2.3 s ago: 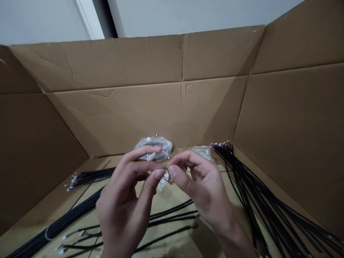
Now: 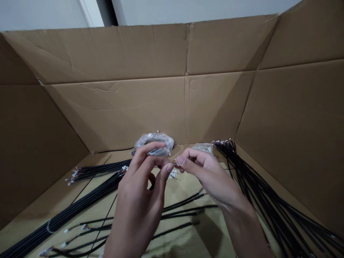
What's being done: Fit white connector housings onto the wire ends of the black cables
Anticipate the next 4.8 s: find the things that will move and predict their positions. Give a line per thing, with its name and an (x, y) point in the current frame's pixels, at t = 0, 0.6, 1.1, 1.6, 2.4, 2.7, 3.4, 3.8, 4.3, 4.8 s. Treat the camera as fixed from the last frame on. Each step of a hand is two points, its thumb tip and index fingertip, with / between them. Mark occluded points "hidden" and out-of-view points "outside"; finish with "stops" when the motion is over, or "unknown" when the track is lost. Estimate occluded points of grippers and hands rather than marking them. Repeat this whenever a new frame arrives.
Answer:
black cable with colored wire ends: (152, 186) (149, 184) (147, 185) (146, 188) (145, 190) (144, 189) (146, 190) (145, 189) (148, 186) (152, 187)
left hand: (169, 162)/(173, 168) (164, 160)/(168, 167) (163, 161)/(169, 168) (162, 162)/(168, 169) (161, 161)/(168, 172) (160, 161)/(168, 170) (159, 163)/(166, 176) (161, 162)/(168, 173) (167, 164)/(172, 175) (168, 165)/(176, 171)
right hand: (172, 155)/(180, 168) (171, 153)/(177, 167) (171, 153)/(177, 171) (171, 152)/(177, 171) (171, 160)/(170, 171) (169, 160)/(170, 167) (167, 168)/(172, 171) (165, 169)/(171, 171) (171, 170)/(172, 168) (175, 162)/(181, 173)

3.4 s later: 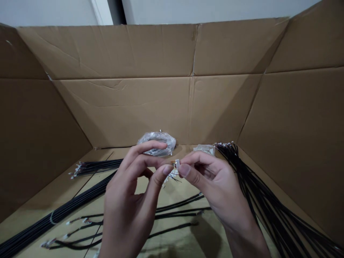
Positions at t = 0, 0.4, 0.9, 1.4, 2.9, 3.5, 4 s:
small white connector housing: (177, 163) (176, 163) (178, 164) (182, 164) (177, 158) (169, 160) (164, 163)
black cable with colored wire ends: (149, 188) (148, 187) (152, 184) (156, 185) (150, 183) (144, 183) (138, 186)
left hand: (163, 162)/(169, 175) (164, 161)/(172, 173) (171, 164)/(175, 174) (172, 165)/(179, 171) (164, 163)/(176, 165) (159, 161)/(165, 164) (155, 165)/(162, 171)
right hand: (171, 168)/(175, 171) (168, 168)/(174, 171) (174, 170)/(176, 168) (179, 162)/(184, 173) (175, 154)/(176, 160) (167, 156)/(170, 164) (161, 162)/(166, 166)

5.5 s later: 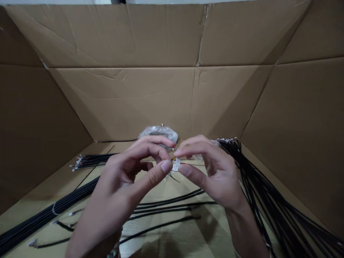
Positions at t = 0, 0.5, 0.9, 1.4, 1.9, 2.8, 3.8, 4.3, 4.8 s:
small white connector housing: (176, 165) (181, 166) (183, 164) (182, 148) (183, 151) (180, 164) (180, 162) (180, 162) (179, 165)
black cable with colored wire ends: (150, 185) (153, 188) (151, 192) (140, 194) (136, 198) (162, 177) (164, 178) stops
left hand: (176, 158)/(173, 167) (182, 164)/(176, 175) (183, 158)/(178, 172) (186, 145)/(184, 157) (184, 151)/(178, 160) (174, 170)/(176, 176) (173, 167)/(175, 172) (178, 164)/(176, 172) (177, 169)/(178, 180)
right hand: (175, 169)/(175, 162) (180, 165)/(184, 171) (183, 162)/(188, 172) (185, 148)/(185, 160) (183, 149)/(186, 164) (181, 159)/(184, 174) (177, 157)/(184, 171) (180, 155)/(186, 171) (178, 159)/(185, 176)

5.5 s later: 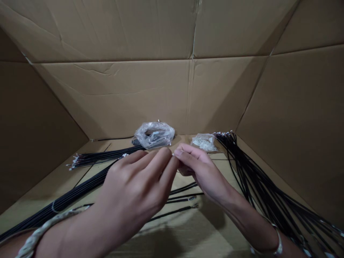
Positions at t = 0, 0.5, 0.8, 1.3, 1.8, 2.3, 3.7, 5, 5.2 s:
small white connector housing: (174, 154) (176, 157) (176, 160) (175, 160) (175, 160) (173, 161) (176, 161) (179, 163) hidden
black cable with colored wire ends: (160, 172) (162, 172) (161, 175) (161, 175) (160, 175) (157, 179) (159, 183) (162, 182) (163, 185)
left hand: (167, 161)/(171, 171) (173, 163)/(171, 169) (172, 166)/(172, 176) (165, 168)/(167, 182) (171, 166)/(170, 175) (172, 169)/(166, 182) (179, 168)/(171, 185) (176, 166)/(171, 178) (172, 167)/(172, 179)
right hand: (172, 147)/(183, 165) (174, 149)/(181, 168) (173, 152)/(180, 171) (169, 151)/(177, 173) (174, 150)/(177, 171) (173, 154)/(180, 175) (176, 153)/(183, 176) (176, 155)/(185, 178) (176, 154)/(183, 175)

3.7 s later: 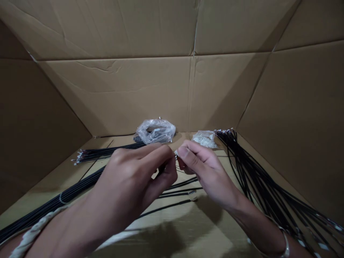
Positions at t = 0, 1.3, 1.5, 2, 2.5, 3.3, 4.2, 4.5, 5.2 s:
small white connector housing: (176, 153) (178, 155) hidden hidden hidden (177, 161) stops
black cable with colored wire ends: (160, 172) (163, 172) (164, 175) hidden hidden hidden hidden hidden (167, 176)
left hand: (178, 159)/(171, 174) (176, 157)/(171, 169) (173, 158)/(172, 170) (186, 166)/(177, 177) (187, 171)/(177, 180) (183, 174)/(171, 185) (184, 177)/(171, 186) (185, 171)/(174, 180) (179, 169)/(170, 178)
right hand: (176, 145)/(183, 167) (176, 147)/(185, 169) (176, 146)/(183, 167) (179, 157)/(186, 177) (177, 155)/(185, 173) (176, 159)/(183, 175) (177, 161)/(184, 172) (175, 162)/(184, 173) (176, 155)/(184, 168)

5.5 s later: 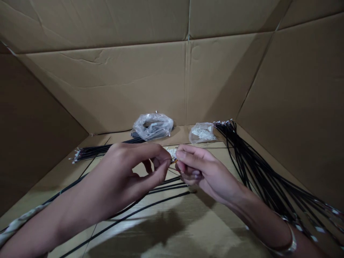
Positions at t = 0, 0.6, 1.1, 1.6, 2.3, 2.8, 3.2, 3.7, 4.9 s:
small white connector housing: (175, 158) (172, 160) (172, 161) (172, 163) (164, 167) (168, 166) (167, 165) (174, 168) (166, 172)
black cable with colored wire ends: (129, 208) (128, 210) (134, 200) (140, 190) (144, 188) (146, 187) (144, 191) (140, 197) hidden
left hand: (164, 162)/(171, 174) (163, 164)/(159, 181) (172, 176)/(164, 184) (169, 173)/(166, 179) (163, 175)/(152, 193) (163, 172)/(155, 187) (166, 173)/(160, 186) (166, 176)/(167, 191) (164, 176)/(158, 192)
right hand: (173, 152)/(181, 168) (169, 155)/(178, 171) (165, 158)/(177, 180) (168, 157)/(179, 175) (159, 158)/(172, 182) (162, 161)/(172, 171) (162, 160)/(173, 172) (169, 167)/(176, 172) (161, 167)/(173, 176)

